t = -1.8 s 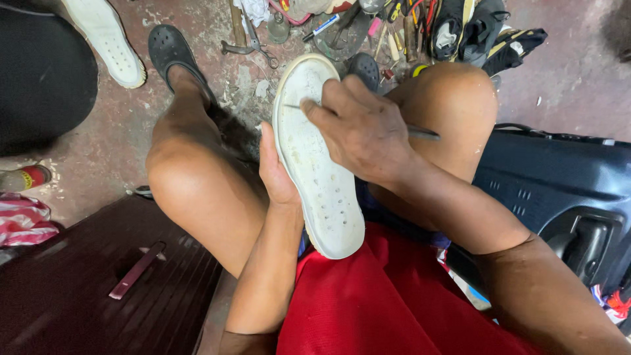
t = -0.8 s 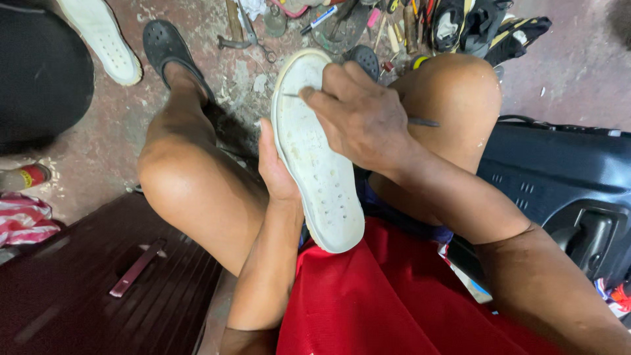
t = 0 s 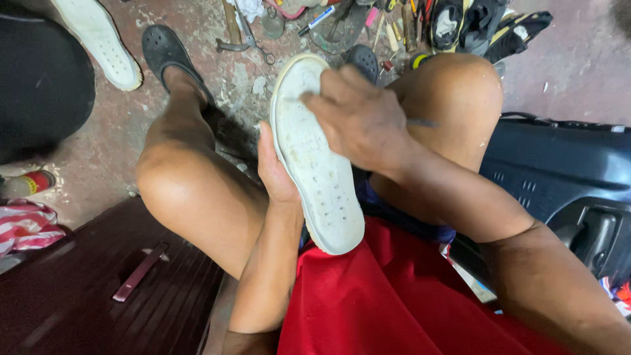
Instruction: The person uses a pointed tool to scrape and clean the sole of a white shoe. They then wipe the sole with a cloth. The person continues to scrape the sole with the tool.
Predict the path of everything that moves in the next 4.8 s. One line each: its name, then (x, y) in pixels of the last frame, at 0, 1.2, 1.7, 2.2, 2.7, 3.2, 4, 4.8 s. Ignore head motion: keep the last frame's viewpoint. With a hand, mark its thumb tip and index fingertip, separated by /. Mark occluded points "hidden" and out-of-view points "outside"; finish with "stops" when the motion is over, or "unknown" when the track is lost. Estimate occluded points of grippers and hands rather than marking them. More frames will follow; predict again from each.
pointed metal scraping blade: (298, 101) (299, 102) (298, 96) (299, 94) (301, 108) (296, 115) (304, 97) (353, 97)
right hand: (315, 118)/(302, 100) (317, 120)/(304, 100) (314, 125)/(304, 104) (313, 116)/(304, 102) (314, 120)/(307, 103) (315, 126)/(305, 106) (322, 116)/(313, 97) (327, 98)/(331, 81)

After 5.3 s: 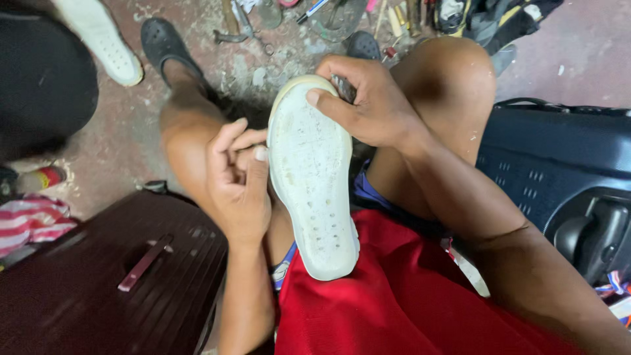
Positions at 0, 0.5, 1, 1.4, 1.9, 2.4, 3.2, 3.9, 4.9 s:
white shoe sole: (314, 176) (309, 188) (303, 193) stops
pointed metal scraping blade: (342, 87) (313, 103) (298, 108) (295, 116) (294, 118) (290, 122) stops
left hand: (261, 150)/(241, 124) (265, 143)/(263, 124) (259, 149)/(253, 138) (256, 156)/(245, 150) (254, 159)/(244, 153) (251, 160)/(244, 154) (243, 170)/(241, 166) (236, 160)/(231, 159) (259, 157)/(252, 157)
right hand: (311, 96)/(319, 97) (290, 113)/(298, 103) (277, 119)/(285, 108) (274, 125)/(281, 114) (272, 125)/(280, 114) (271, 128)/(277, 115) (270, 131)/(276, 118) (271, 135)/(276, 118) (275, 134)/(281, 116)

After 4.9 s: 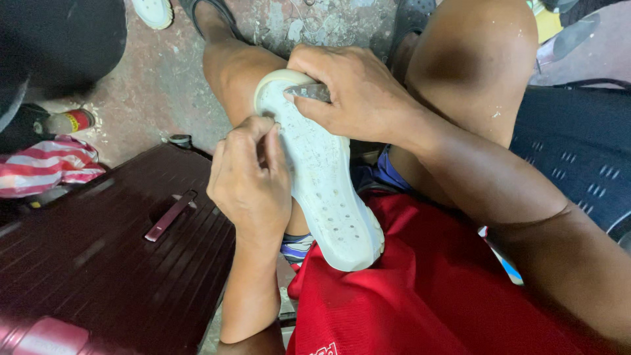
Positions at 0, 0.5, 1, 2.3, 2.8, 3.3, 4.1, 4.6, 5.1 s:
left hand: (274, 127)/(266, 128) (277, 147)/(283, 138) (261, 137)/(261, 152) (280, 137)/(266, 121) (275, 138)/(254, 148) (259, 147)/(231, 159) (240, 152)/(219, 141) (273, 143)/(266, 135) (280, 144)/(270, 139)
right hand: (293, 102)/(301, 82) (293, 106)/(299, 81) (294, 107)/(299, 82) (299, 109)/(300, 84) (301, 112)/(300, 84) (300, 110)/(301, 83) (294, 101)/(301, 85) (292, 106)/(299, 84) (295, 111)/(297, 86)

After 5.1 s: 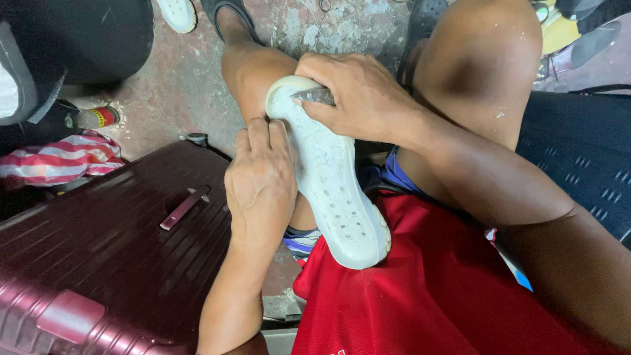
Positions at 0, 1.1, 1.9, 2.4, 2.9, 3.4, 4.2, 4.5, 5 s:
white shoe sole: (326, 173) (320, 169) (322, 149) (396, 112) (366, 132) (338, 143) (333, 142) stops
pointed metal scraping blade: (317, 96) (321, 95) (353, 55) (412, 32) (358, 91) (307, 108) (301, 114) (305, 118) (305, 122)
left hand: (286, 141)/(277, 135) (244, 144)/(237, 133) (283, 131)/(276, 92) (351, 63)/(397, 47) (301, 90)/(352, 57) (269, 96)/(324, 45) (263, 99)/(312, 46) stops
right hand: (302, 108)/(304, 84) (299, 104)/(305, 82) (317, 64)/(321, 58) (409, 4)/(403, 5) (376, 102)/(367, 90) (326, 119)/(312, 106) (324, 126)/(309, 110) (328, 135)/(314, 116) (327, 139)/(315, 122)

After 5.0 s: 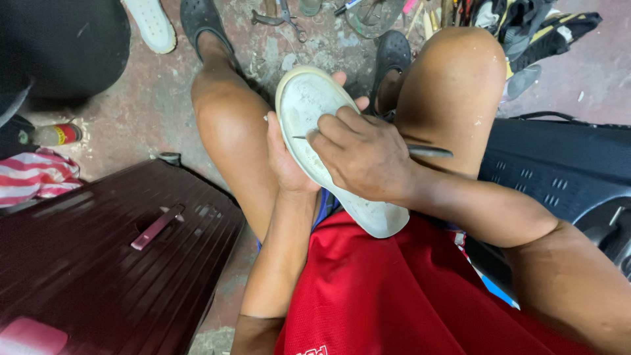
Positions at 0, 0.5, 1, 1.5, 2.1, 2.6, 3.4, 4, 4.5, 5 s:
white shoe sole: (323, 158) (323, 158) (324, 157) (323, 156) (326, 150) (331, 151) (325, 153) (250, 113) (243, 110) (230, 141)
pointed metal scraping blade: (303, 137) (303, 143) (303, 140) (302, 138) (308, 115) (370, 82) (418, 140) (398, 164) (397, 157) (396, 151)
left hand: (264, 114)/(315, 73) (262, 114)/(315, 72) (262, 111)/(317, 73) (260, 111)/(315, 70) (269, 110)/(318, 68) (253, 111)/(319, 69) (242, 116)/(300, 72) (150, 114)/(187, 33) (141, 105)/(170, 25) (114, 178)/(116, 105)
right hand: (321, 154)/(312, 137) (320, 154)/(310, 137) (320, 151)/(311, 134) (321, 149)/(312, 134) (323, 130)/(311, 111) (352, 88)/(359, 80) (393, 101)/(378, 128) (378, 143)/(357, 142) (374, 147)/(360, 152) (411, 105)/(381, 128)

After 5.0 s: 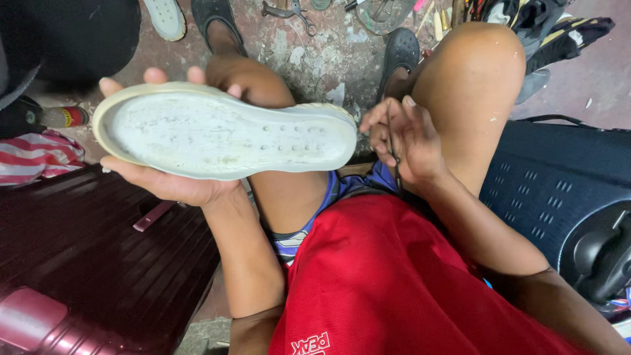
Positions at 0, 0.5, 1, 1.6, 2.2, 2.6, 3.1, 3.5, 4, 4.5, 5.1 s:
white shoe sole: (222, 132) (225, 135) (226, 134) (234, 134) (237, 133) (235, 130) (239, 130) (239, 130) (241, 130) stops
pointed metal scraping blade: (393, 148) (289, 150) (271, 150) (274, 148) (277, 150) (271, 141) (277, 153) (278, 150) (276, 149) (282, 156) (282, 153)
left hand: (99, 167)/(104, 91) (122, 170)/(123, 104) (126, 167)/(131, 99) (131, 159)/(135, 89) (130, 154)/(144, 84) (135, 154)/(148, 86) (134, 149)/(150, 81) (135, 150)/(149, 82) (137, 147)/(153, 79) (141, 139)/(165, 75) (140, 142)/(163, 74)
right hand: (410, 101)/(379, 124) (303, 154)/(298, 146) (294, 157)/(276, 146) (293, 151)/(284, 142) (304, 160)/(282, 144) (299, 155)/(282, 142) (298, 158)/(282, 146) (304, 161)/(283, 147) (303, 157)/(281, 143) (306, 163)/(288, 150) (312, 165)/(288, 150)

